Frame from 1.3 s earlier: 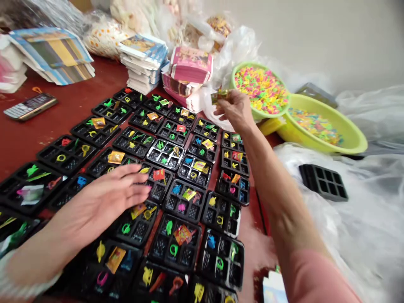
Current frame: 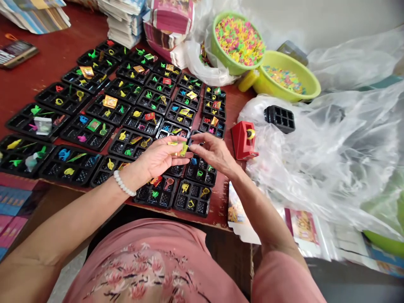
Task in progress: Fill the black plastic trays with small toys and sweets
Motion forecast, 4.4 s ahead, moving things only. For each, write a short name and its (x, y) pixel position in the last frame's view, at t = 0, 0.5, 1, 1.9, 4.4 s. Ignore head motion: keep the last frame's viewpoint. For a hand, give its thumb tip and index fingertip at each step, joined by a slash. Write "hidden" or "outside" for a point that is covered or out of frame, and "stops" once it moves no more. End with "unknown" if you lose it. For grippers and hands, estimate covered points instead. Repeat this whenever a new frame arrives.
bunch of small yellow sachets: (180, 150) (187, 154) (173, 153) (157, 162) hidden
small yellow-green sachet: hidden hidden hidden (197, 189) (185, 194)
left hand: (183, 146)/(184, 139) (189, 151)/(186, 150) (175, 154)/(177, 145) (164, 161)/(169, 152) unknown
right hand: (193, 144)/(191, 138) (199, 154)/(199, 155) (206, 161)/(205, 157) (197, 186)/(197, 182) (291, 159)/(293, 151)

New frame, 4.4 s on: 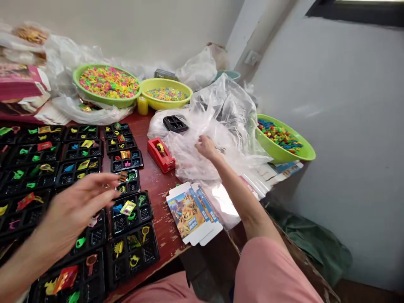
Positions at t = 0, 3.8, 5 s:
large handful of white-wrapped sweets: hidden (207, 148) (189, 145)
right hand: (197, 145)/(196, 138) (214, 133)/(212, 129) unknown

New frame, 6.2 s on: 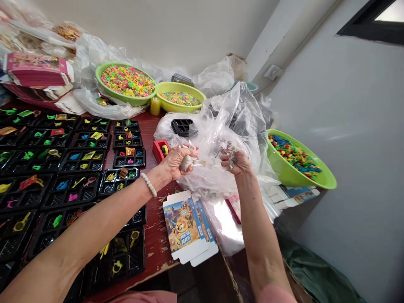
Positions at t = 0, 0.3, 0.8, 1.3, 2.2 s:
large handful of white-wrapped sweets: (187, 162) (192, 167) (176, 158) (160, 148) (156, 146)
small handful of white-wrapped sweets: (230, 157) (222, 149) (202, 138) (187, 135) (188, 135)
left hand: (200, 154)/(194, 149) (211, 156)/(198, 154) (191, 139)/(181, 144) (181, 131)/(172, 137) (165, 130)/(162, 133)
right hand: (226, 145)/(228, 147) (216, 140)/(220, 140) (196, 133)/(199, 127) (185, 134)/(181, 124) (178, 130)/(183, 122)

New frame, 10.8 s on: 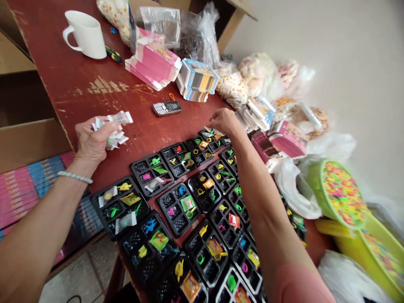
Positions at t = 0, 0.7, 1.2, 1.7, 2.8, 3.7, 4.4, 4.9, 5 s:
small handful of white-wrapped sweets: hidden (238, 139) (208, 139) (204, 149) (224, 153) (178, 152) hidden hidden hidden
white-wrapped sweet: hidden hidden (203, 131) (194, 143) (190, 142) stops
right hand: (208, 127)/(209, 123) (241, 124)/(237, 130) (199, 130)/(202, 128) (196, 153)/(199, 148) (222, 136)/(220, 142) (167, 147)/(171, 148) (175, 158)/(171, 157) (188, 157)/(188, 155) (184, 157)/(188, 153)

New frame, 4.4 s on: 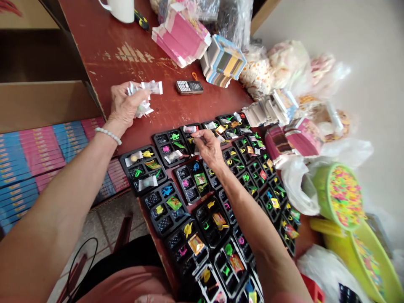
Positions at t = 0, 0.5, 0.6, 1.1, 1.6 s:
white-wrapped sweet: hidden (219, 140) (220, 138) (167, 134) (163, 135)
right hand: (196, 137)/(192, 136) (209, 137)/(209, 136) (207, 136)/(210, 133) (164, 133)/(163, 129) (164, 104)/(173, 101)

